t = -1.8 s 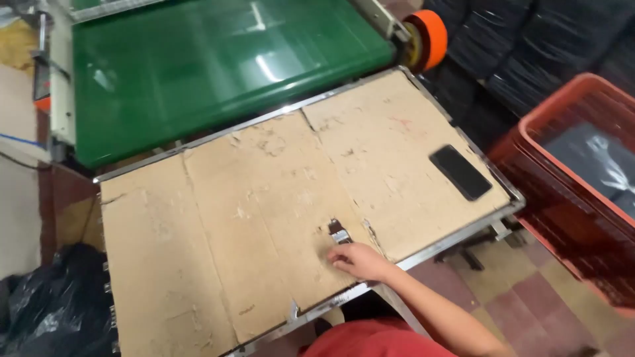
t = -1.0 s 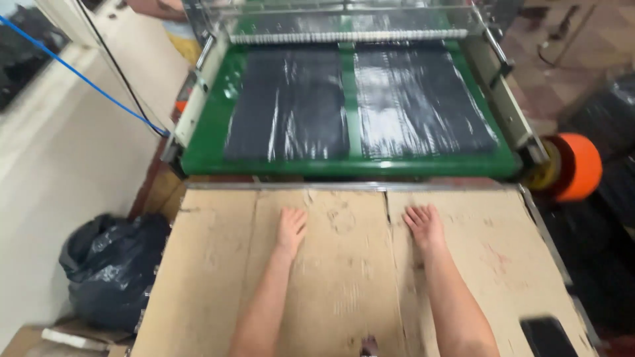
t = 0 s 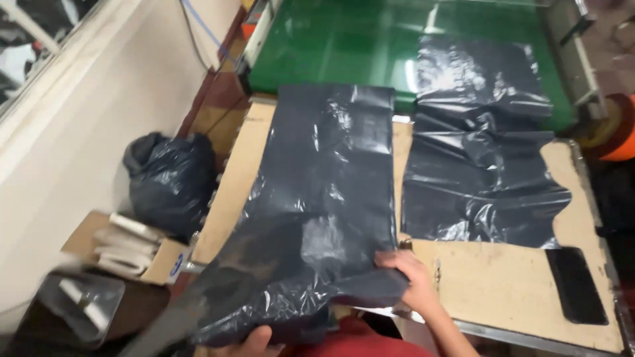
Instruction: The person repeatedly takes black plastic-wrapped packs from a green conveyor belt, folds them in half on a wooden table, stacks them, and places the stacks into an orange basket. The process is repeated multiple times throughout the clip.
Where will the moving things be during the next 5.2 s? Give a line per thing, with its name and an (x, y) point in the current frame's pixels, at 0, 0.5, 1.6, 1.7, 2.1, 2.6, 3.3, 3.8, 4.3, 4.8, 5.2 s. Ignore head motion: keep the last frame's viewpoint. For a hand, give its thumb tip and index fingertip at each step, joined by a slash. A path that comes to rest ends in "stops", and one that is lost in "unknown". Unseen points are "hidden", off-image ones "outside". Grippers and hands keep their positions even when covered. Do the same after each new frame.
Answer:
black plastic bag pack: (317, 213) (327, 182) (317, 189) (317, 189) (326, 198) (324, 224) (318, 234) (345, 242) (292, 228) stops
black plastic bag pack: (483, 144) (483, 144) (483, 144) (483, 144) (483, 144) (483, 144) (483, 144) (483, 144) (486, 152) (487, 153) (492, 155)
left hand: (276, 323)/(277, 326) (270, 201)/(250, 196) (356, 205)/(346, 181) (355, 204)/(345, 182) (296, 166)/(322, 172) (268, 186)/(268, 184) (281, 292)/(276, 289) (305, 227)/(305, 218) (341, 196)/(334, 192) (409, 200)/(404, 201) (393, 218)/(405, 193)
right hand: (382, 272)/(378, 264) (383, 206)/(394, 202) (373, 143)/(385, 124) (366, 140)/(378, 119) (371, 149)/(372, 143) (387, 262)/(375, 253) (295, 298)/(294, 265) (363, 275)/(356, 275) (537, 223)/(550, 222) (556, 194)/(564, 168) (573, 174)/(570, 152)

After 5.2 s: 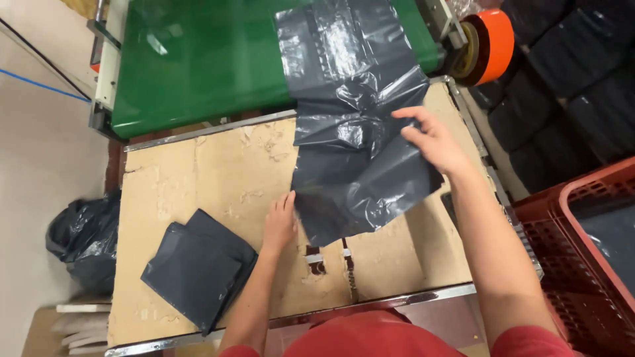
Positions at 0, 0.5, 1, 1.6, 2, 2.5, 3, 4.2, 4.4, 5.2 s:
black plastic bag pack: (357, 124) (356, 144) (337, 250) (339, 200) (343, 197) (348, 222) (349, 234) (398, 227) (394, 231) (385, 237)
left hand: (292, 219)/(292, 191) (307, 227)/(314, 215) (268, 298)/(280, 292) (272, 173)/(261, 175) (290, 173)/(262, 161) (271, 178)/(308, 179) (284, 230)/(265, 215) (353, 206)/(347, 212) (342, 211)/(338, 217) (178, 233)/(176, 229)
right hand: (408, 132)/(398, 112) (434, 224)/(433, 214) (536, 279)/(502, 249) (379, 137)/(388, 136) (370, 137)/(390, 126) (385, 180)/(387, 174) (435, 239)/(418, 233) (424, 259)/(416, 264) (424, 260)/(409, 270) (233, 272)/(244, 244)

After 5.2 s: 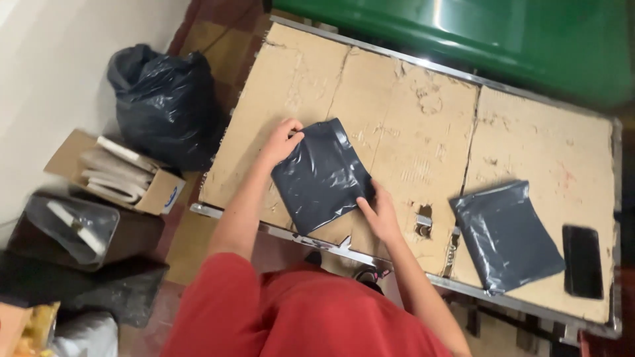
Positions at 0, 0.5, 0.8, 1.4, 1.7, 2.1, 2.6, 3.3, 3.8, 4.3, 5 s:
black plastic bag pack: (320, 176) (328, 179) (455, 198) (511, 235) (516, 237) (498, 233) outside outside outside hidden hidden
left hand: (303, 135)/(303, 130) (329, 138)/(325, 131) (438, 153)/(432, 144) (509, 193)/(501, 177) (506, 222)/(513, 192) (496, 201)/(487, 182) outside (597, 350)/(590, 353) (558, 325)/(556, 324) (405, 244)/(405, 240) (315, 166)/(314, 167)
right hand: (359, 199)/(374, 180) (369, 208)/(401, 197) (462, 231)/(469, 233) (519, 267)/(529, 278) (466, 249)/(494, 234) (477, 256)/(503, 239) outside outside outside (478, 215)/(503, 202) (447, 209)/(490, 197)

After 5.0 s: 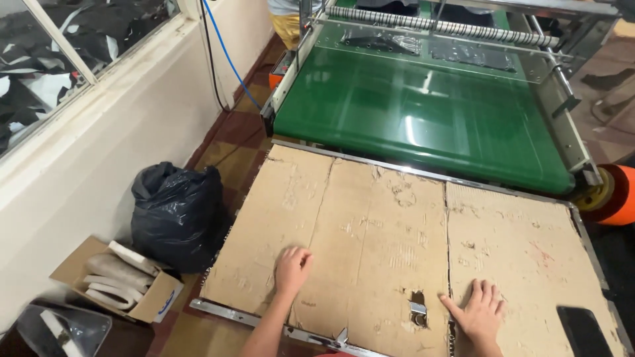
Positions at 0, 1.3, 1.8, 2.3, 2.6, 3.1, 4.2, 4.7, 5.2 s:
black plastic bag pack: hidden hidden (397, 7) (397, 7) (397, 7) (397, 7) (357, 205) (340, 226) (345, 229)
left hand: (311, 255)/(310, 257) (309, 256)/(308, 261) (310, 255)/(307, 262) (330, 216)/(332, 221) (348, 184)/(347, 188) (342, 153)/(348, 159) (308, 347)/outside (340, 274)/(324, 248) (352, 312)/(343, 279)
right hand: (440, 294)/(478, 279) (443, 294)/(477, 279) (443, 294)/(479, 281) (473, 257)/(476, 257) (473, 218)/(467, 221) (477, 181)/(469, 184) (407, 292)/(420, 269) (400, 268)/(408, 271) (415, 280)/(417, 283)

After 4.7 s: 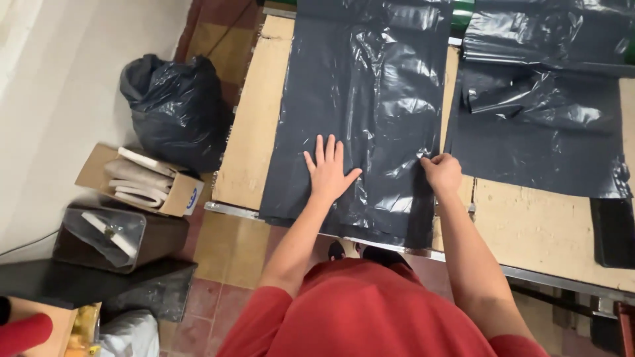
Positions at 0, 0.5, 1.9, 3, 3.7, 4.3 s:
black plastic bag pack: (357, 119) (365, 122) (397, 177) (395, 105) (381, 105) (384, 147)
left hand: (358, 172)/(339, 145) (371, 209)/(362, 177) (257, 279)/(280, 266) (320, 77)/(313, 87) (398, 106)/(397, 98) (303, 104)/(302, 104)
right hand: (423, 161)/(432, 164) (439, 173)/(441, 176) (494, 266)/(466, 262) (467, 65)/(472, 60) (432, 65)/(434, 50) (434, 189)/(429, 171)

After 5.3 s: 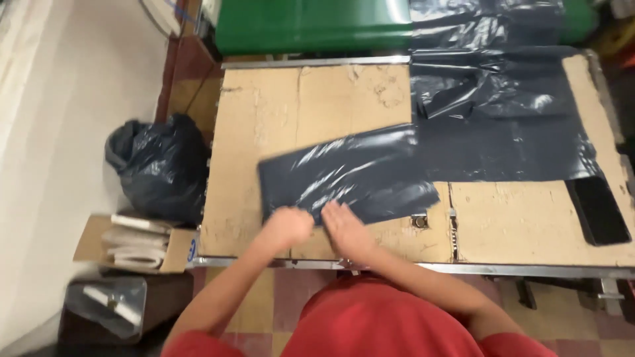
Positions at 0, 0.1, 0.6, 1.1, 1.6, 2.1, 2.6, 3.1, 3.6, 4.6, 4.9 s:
black plastic bag pack: (345, 177) (330, 194) (327, 203) (314, 205) stops
black plastic bag pack: (496, 79) (496, 79) (496, 79) (462, 73) (465, 72) (461, 72) (478, 63) (495, 207) (452, 152) (446, 165) (445, 175)
left hand: (310, 227)/(301, 230) (324, 257)/(309, 252) (281, 201)/(277, 200) (450, 107)/(443, 96) (503, 131)/(498, 123) (487, 170)/(487, 167) (426, 166)/(433, 156) outside (414, 44)/(413, 52) (505, 177)/(504, 145) (444, 130)/(462, 131)
right hand: (330, 234)/(322, 211) (323, 255)/(325, 239) (385, 217)/(379, 213) (555, 146)/(584, 137) (575, 136)/(595, 113) (563, 110)/(561, 128) (598, 96)/(619, 74) outside (583, 99)/(588, 97) (525, 86)/(541, 81) (547, 107)/(553, 98)

